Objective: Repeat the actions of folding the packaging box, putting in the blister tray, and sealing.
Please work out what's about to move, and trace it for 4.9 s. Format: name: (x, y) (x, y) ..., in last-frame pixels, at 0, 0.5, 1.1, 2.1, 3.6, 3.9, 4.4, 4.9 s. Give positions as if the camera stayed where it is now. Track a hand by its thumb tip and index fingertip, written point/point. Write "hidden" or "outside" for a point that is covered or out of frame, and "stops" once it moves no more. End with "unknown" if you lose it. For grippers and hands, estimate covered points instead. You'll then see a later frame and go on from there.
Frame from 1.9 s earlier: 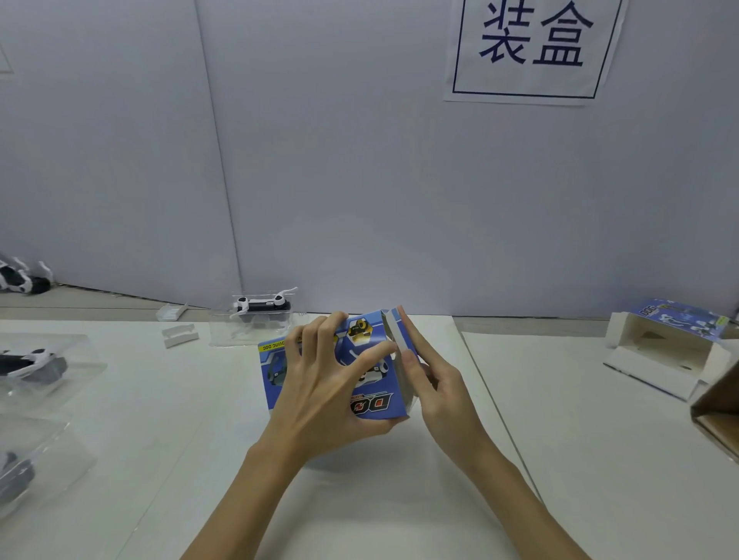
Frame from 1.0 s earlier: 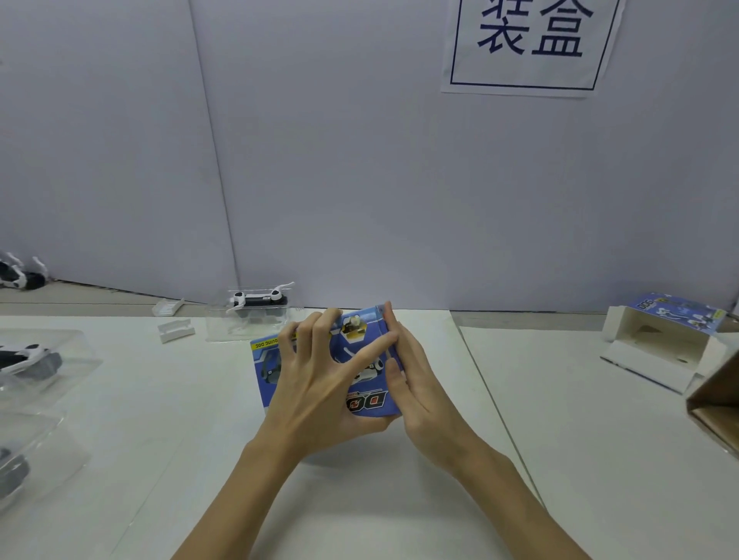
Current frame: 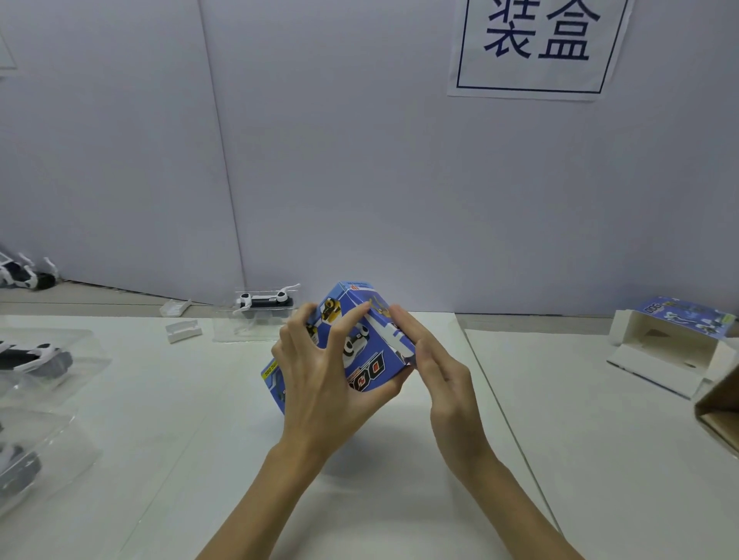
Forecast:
blue DOG toy box: (339, 348) (337, 346) (337, 347) (341, 344) (340, 348) (337, 345) (354, 344) (372, 355)
left hand: (407, 359)/(362, 302) (402, 362)/(359, 300) (401, 363)/(358, 300) (403, 364)/(376, 312) (403, 366)/(380, 310) (387, 362)/(369, 307) (399, 384)/(366, 306) (371, 367)/(341, 329)
right hand: (417, 344)/(400, 308) (407, 345)/(395, 308) (403, 354)/(397, 312) (400, 346)/(400, 307) (396, 355)/(395, 315) (374, 367)/(388, 320) (396, 354)/(409, 319) (394, 374)/(416, 311)

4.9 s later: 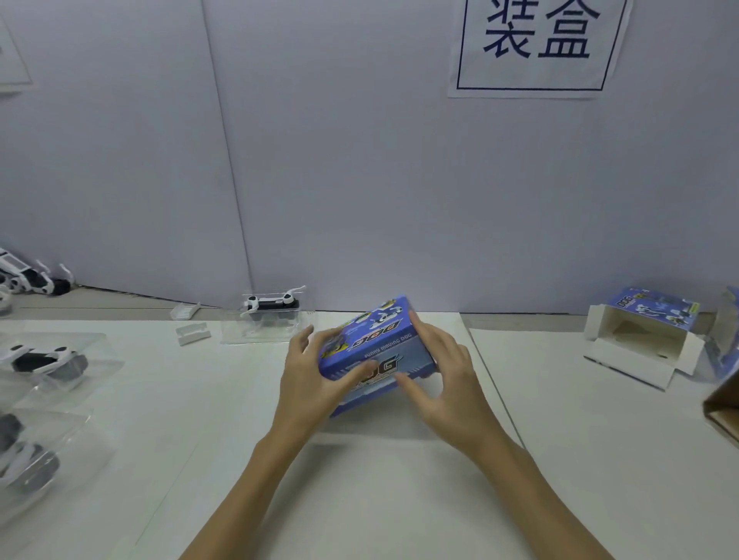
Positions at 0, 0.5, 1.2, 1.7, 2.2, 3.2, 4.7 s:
blue DOG toy box: (375, 354) (367, 343) (382, 366) (371, 353) (500, 269) hidden hidden
blue DOG toy box: (645, 329) (645, 329) (645, 329) (645, 329) (645, 329) (645, 329) (395, 346)
left hand: (374, 366)/(345, 329) (306, 316)/(327, 327) (362, 352)/(359, 338) (350, 345)/(337, 327) (342, 338)/(361, 340) (353, 357)/(368, 369) (385, 357)/(342, 303)
right hand: (397, 373)/(418, 311) (398, 363)/(423, 307) (433, 340)/(434, 340) (435, 343)/(430, 370) (549, 293)/(525, 313) (571, 367)/(575, 365) (451, 320)/(453, 294)

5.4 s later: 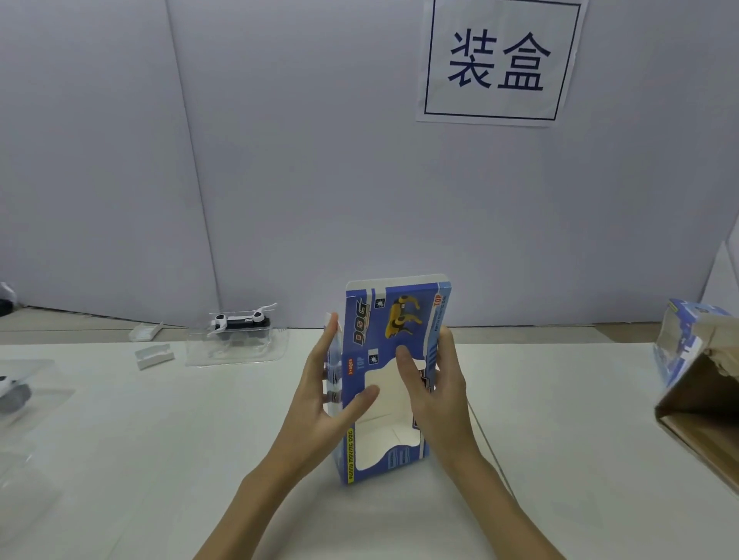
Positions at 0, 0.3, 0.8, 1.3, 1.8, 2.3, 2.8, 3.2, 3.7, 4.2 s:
blue DOG toy box: (387, 387) (385, 394) (384, 393) (380, 393) (373, 397) (364, 378) (379, 391) (369, 407) stops
left hand: (374, 384)/(330, 316) (379, 386)/(341, 326) (369, 373)/(364, 330) (366, 363)/(358, 331) (351, 364)/(342, 333) (352, 351)/(340, 320) (363, 362)/(319, 313) (359, 373)/(339, 326) (333, 352)/(331, 345) (343, 361)/(341, 338)
right hand: (401, 351)/(414, 325) (415, 341)/(421, 327) (409, 346)/(413, 323) (417, 333)/(409, 323) (423, 331)/(405, 322) (398, 346)/(428, 303) (399, 361)/(439, 302) (405, 354)/(410, 334) (407, 349)/(411, 334) (427, 343)/(401, 340)

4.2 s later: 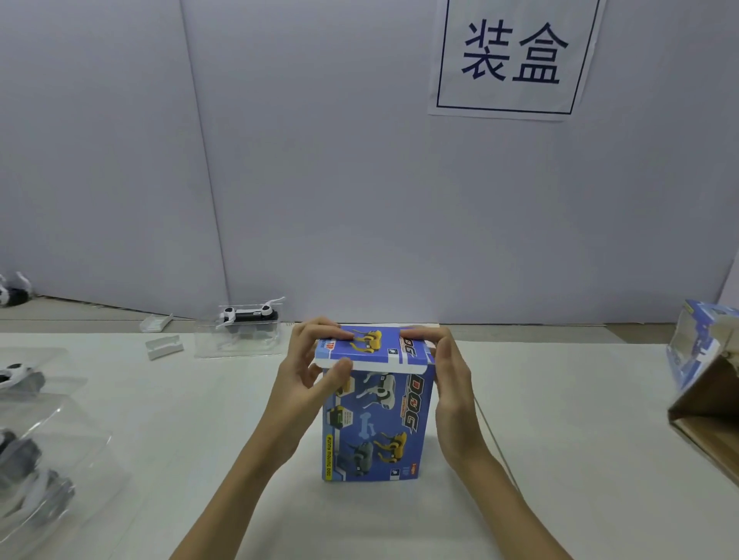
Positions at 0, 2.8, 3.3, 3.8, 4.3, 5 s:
blue DOG toy box: (375, 406) (261, 376) (270, 360) (287, 365) (296, 360) (327, 381)
clear blister tray with toy robot dog: (33, 479) (224, 301) (419, 344) (394, 382) (398, 396) (388, 412)
left hand: (352, 355)/(350, 332) (347, 394)/(341, 387) (318, 371)/(316, 324) (300, 376)/(320, 316) (330, 387)/(347, 328) (415, 433)/(390, 356)
right hand: (436, 340)/(410, 335) (265, 301)/(274, 284) (412, 354)/(399, 347) (393, 369)/(396, 347) (393, 385)/(394, 335) (445, 363)/(441, 341)

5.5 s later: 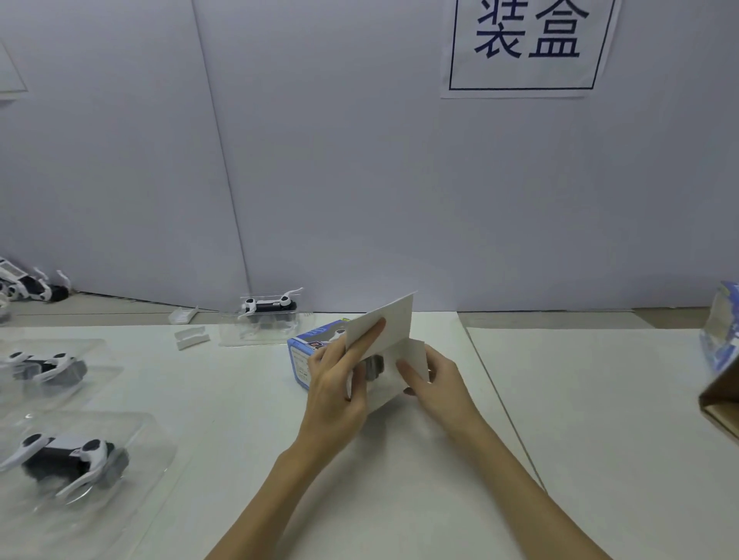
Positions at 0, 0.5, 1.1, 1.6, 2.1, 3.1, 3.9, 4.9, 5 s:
blue DOG toy box: (346, 360) (385, 351) (398, 388) (398, 388) (400, 387) (344, 348) (337, 359) (329, 351) (330, 352)
clear blister tray with toy robot dog: (372, 367) (386, 336) (394, 339) (394, 336) hidden hidden hidden hidden hidden
left hand: (354, 371)/(373, 320) (393, 372)/(343, 299) (383, 353)/(371, 313) (370, 333)/(378, 327) (384, 357)/(373, 324) (405, 373)/(342, 299) (393, 400)/(388, 337) (389, 376)/(365, 313) (390, 378)/(367, 315)
right hand: (400, 361)/(395, 349) (446, 314)/(438, 329) (441, 316)/(415, 319) (438, 322)/(452, 281) (462, 312)/(429, 315) (404, 335)/(412, 333) (400, 340)/(395, 301) (394, 345)/(387, 311) (395, 344)/(388, 310)

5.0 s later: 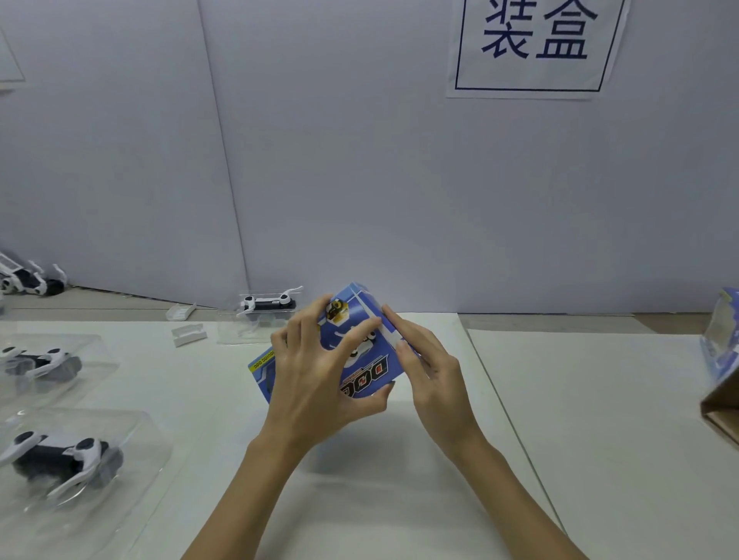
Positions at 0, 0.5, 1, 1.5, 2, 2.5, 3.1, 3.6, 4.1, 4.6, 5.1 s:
blue DOG toy box: (331, 352) (328, 351) (326, 350) (329, 350) (373, 358) (354, 352) (373, 363) (390, 377) outside outside outside
clear blister tray with toy robot dog: hidden hidden hidden hidden hidden hidden (376, 358) (381, 372) outside hidden hidden
left hand: (393, 380)/(370, 316) (386, 378)/(364, 313) (384, 377)/(365, 302) (387, 374)/(360, 304) (375, 382)/(347, 326) (305, 318)/(291, 321) (341, 342)/(338, 332) (320, 336)/(341, 339) (304, 337)/(331, 347) (340, 361)/(353, 372) (347, 361)/(360, 376)
right hand: (398, 346)/(391, 311) (380, 355)/(383, 308) (375, 360)/(380, 314) (378, 358)/(378, 315) (401, 352)/(412, 314) (383, 368)/(406, 319) (425, 336)/(429, 355) (440, 342)/(435, 373) (646, 307)/(651, 314) (595, 329)/(610, 325) (644, 344)/(646, 329)

